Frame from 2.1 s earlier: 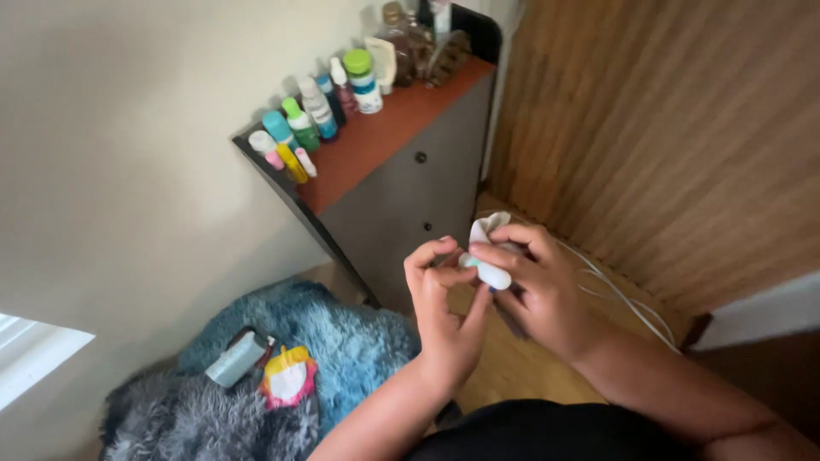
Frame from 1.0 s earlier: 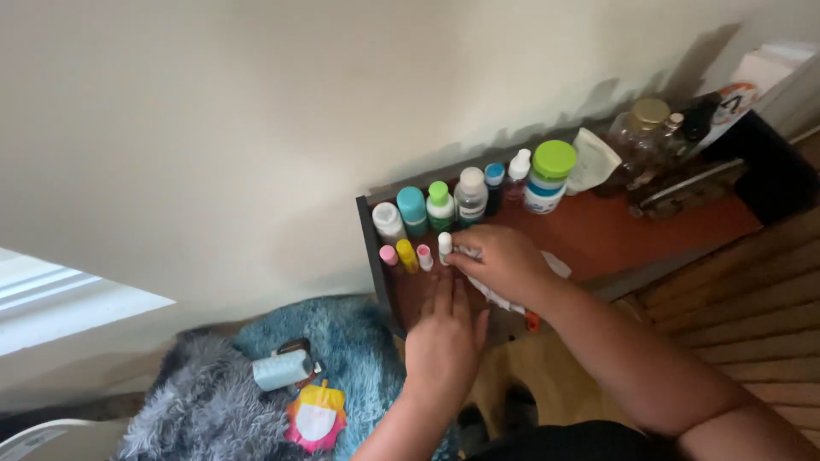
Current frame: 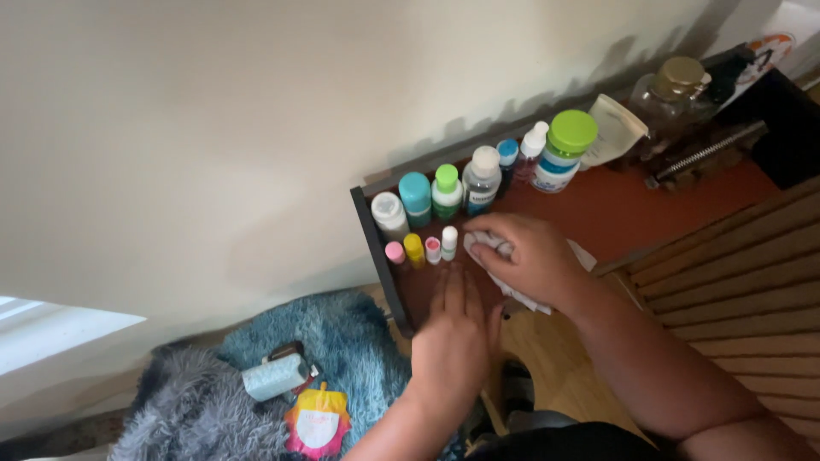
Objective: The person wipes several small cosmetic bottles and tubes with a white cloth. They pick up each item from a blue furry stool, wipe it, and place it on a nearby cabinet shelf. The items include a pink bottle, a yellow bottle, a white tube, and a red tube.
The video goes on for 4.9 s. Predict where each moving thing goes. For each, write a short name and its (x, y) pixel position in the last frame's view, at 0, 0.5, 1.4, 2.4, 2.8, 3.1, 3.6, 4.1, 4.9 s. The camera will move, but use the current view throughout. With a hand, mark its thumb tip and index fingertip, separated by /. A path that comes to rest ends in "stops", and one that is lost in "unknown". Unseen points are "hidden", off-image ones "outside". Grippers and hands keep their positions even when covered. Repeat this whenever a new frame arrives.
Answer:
white cloth with orange trim: (515, 282) (534, 320) outside outside outside outside (330, 440) outside outside
red tube: (306, 380) (306, 380) (306, 380) (306, 380) (306, 380) (306, 380) (307, 334) (258, 431) outside
left hand: (500, 311)/(466, 272) (512, 343)/(501, 306) outside outside outside/(278, 454) (313, 383)/(305, 356) (325, 337)/(316, 319) (301, 404)/(289, 396) outside
right hand: (474, 250)/(472, 227) (551, 284)/(533, 263) outside outside outside (287, 442)/(289, 432) (311, 402)/(310, 394) (295, 437)/(307, 417) outside

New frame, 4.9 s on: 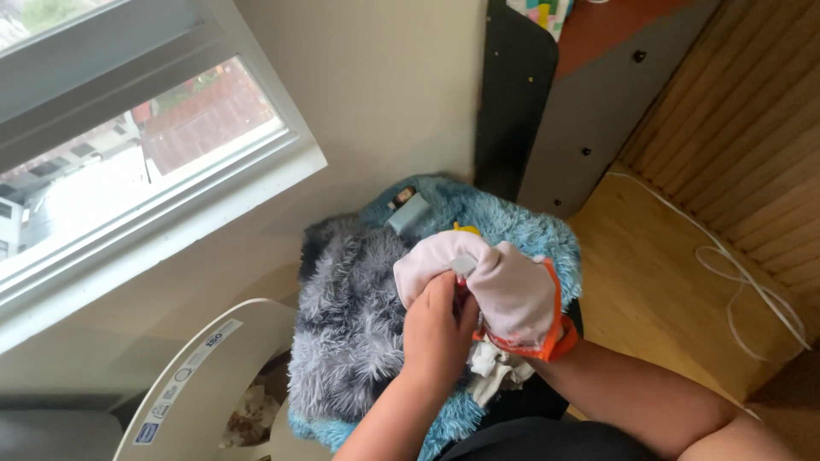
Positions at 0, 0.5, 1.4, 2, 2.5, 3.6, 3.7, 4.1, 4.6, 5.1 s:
white cloth with orange trim: (497, 288) (476, 250) (491, 265) (492, 316) (501, 327) (558, 324) (571, 318) (641, 283) (723, 247) (724, 233)
red tube: (463, 275) (463, 264) (463, 252) (471, 323) hidden (499, 307) (511, 302) (613, 251) (693, 225) (710, 224)
light blue wrapped packet: (409, 214) (409, 214) (434, 258) (430, 268) stops
small brown glass bottle: (402, 197) (402, 197) (422, 232) stops
left hand: (477, 297)/(460, 280) (438, 235)/(415, 216) (446, 272)/(419, 241) (452, 290)/(454, 271) (453, 302)/(415, 297) (507, 329)/(488, 315) (519, 329)/(498, 315) (613, 286)/(585, 274) (680, 254)/(647, 249) (689, 259)/(648, 259)
right hand: (461, 268)/(468, 265) (463, 227)/(459, 237) (473, 253)/(474, 255) (447, 294)/(446, 276) (448, 308)/(451, 299) (542, 277)/(560, 256) (555, 271)/(575, 250) (632, 232)/(656, 207) (686, 221)/(709, 192) (692, 218)/(715, 179)

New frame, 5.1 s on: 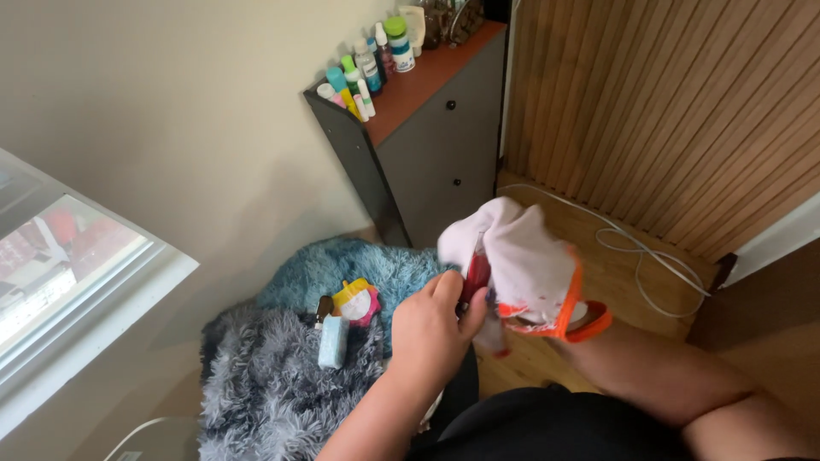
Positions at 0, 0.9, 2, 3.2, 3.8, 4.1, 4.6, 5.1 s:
white cloth with orange trim: (520, 262) (534, 279) (516, 277) (557, 248) (642, 209) (629, 166) (499, 81) (447, 103)
red tube: (477, 271) (477, 285) (474, 290) (508, 247) (584, 175) (575, 154) (459, 74) (405, 106)
left hand: (487, 296)/(458, 303) (484, 310)/(457, 312) (484, 310)/(457, 312) (505, 257)/(515, 255) (596, 191)/(586, 193) (563, 154)/(563, 174) (453, 103)/(447, 97) (420, 125)/(409, 117)
right hand: (496, 255)/(503, 220) (483, 296)/(484, 254) (477, 285)/(488, 268) (502, 245)/(501, 229) (614, 196)/(614, 180) (579, 164)/(578, 150) (479, 120)/(464, 121) (421, 111)/(419, 103)

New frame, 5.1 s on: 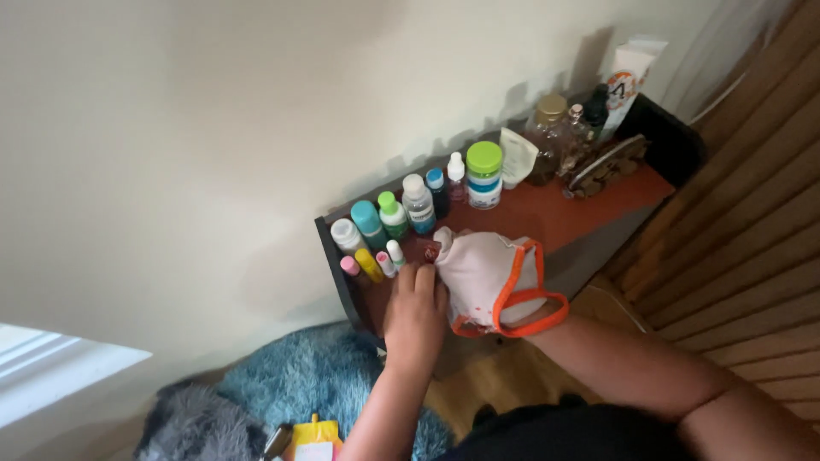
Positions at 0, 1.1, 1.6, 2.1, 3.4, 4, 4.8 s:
white cloth with orange trim: (487, 278) (483, 255) (482, 253) (479, 255) (499, 258) (613, 323) outside
red tube: (430, 254) (422, 236) hidden hidden hidden (421, 252) (421, 252)
left hand: (440, 284)/(431, 268) (442, 272)/(431, 254) (424, 223)/(401, 199) (423, 226)/(403, 202) (443, 241)/(416, 207) (553, 309)/(533, 247) outside
right hand: (446, 273)/(449, 260) (449, 245)/(449, 235) (456, 247)/(453, 234) (502, 310)/(495, 295) (493, 301)/(476, 268) (548, 333)/(535, 280) outside

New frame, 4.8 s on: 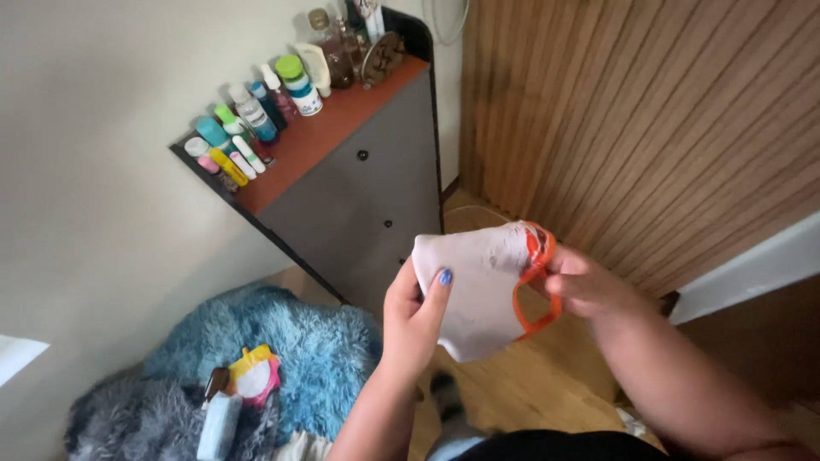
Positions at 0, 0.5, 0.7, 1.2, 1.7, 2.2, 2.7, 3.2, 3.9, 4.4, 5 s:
white cloth with orange trim: (477, 284) (402, 391) (358, 428) outside outside outside outside outside outside outside outside
light blue wrapped packet: (219, 426) (219, 426) (219, 426) (219, 426) (219, 426) (228, 393) (213, 417) outside outside outside outside
left hand: (442, 272)/(446, 253) (345, 383)/(321, 370) (295, 430)/(261, 410) outside outside (224, 414)/(203, 405) (202, 448)/(195, 418) outside outside outside outside
right hand: (543, 276)/(503, 234) (471, 344)/(479, 320) (429, 399)/(459, 359) outside outside (227, 448)/(222, 422) outside/(194, 436) outside outside outside outside

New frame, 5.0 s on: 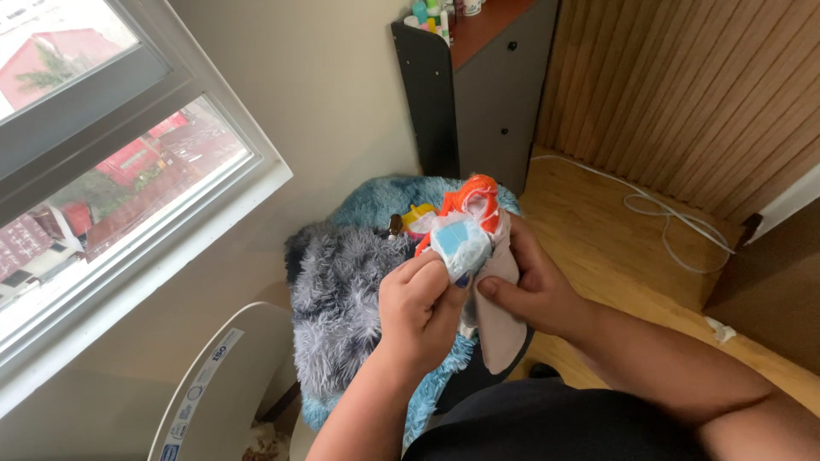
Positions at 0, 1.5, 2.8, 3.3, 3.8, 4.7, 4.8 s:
white cloth with orange trim: (495, 275) (494, 283) (513, 273) (476, 307) (517, 289) (479, 266) (439, 294)
light blue wrapped packet: (460, 247) (459, 258) (468, 255) (432, 250) (468, 307) (417, 265) (395, 243)
left hand: (462, 284)/(440, 295) (460, 277)/(447, 293) (460, 290)/(456, 264) (416, 282)/(416, 232) (475, 339)/(457, 276) (398, 256)/(401, 229) (381, 257)/(406, 232)
right hand: (486, 283)/(487, 217) (490, 302)/(491, 241) (516, 285)/(527, 260) (490, 311)/(467, 295) (511, 294)/(493, 267) (478, 258)/(466, 222) (453, 320)/(425, 286)

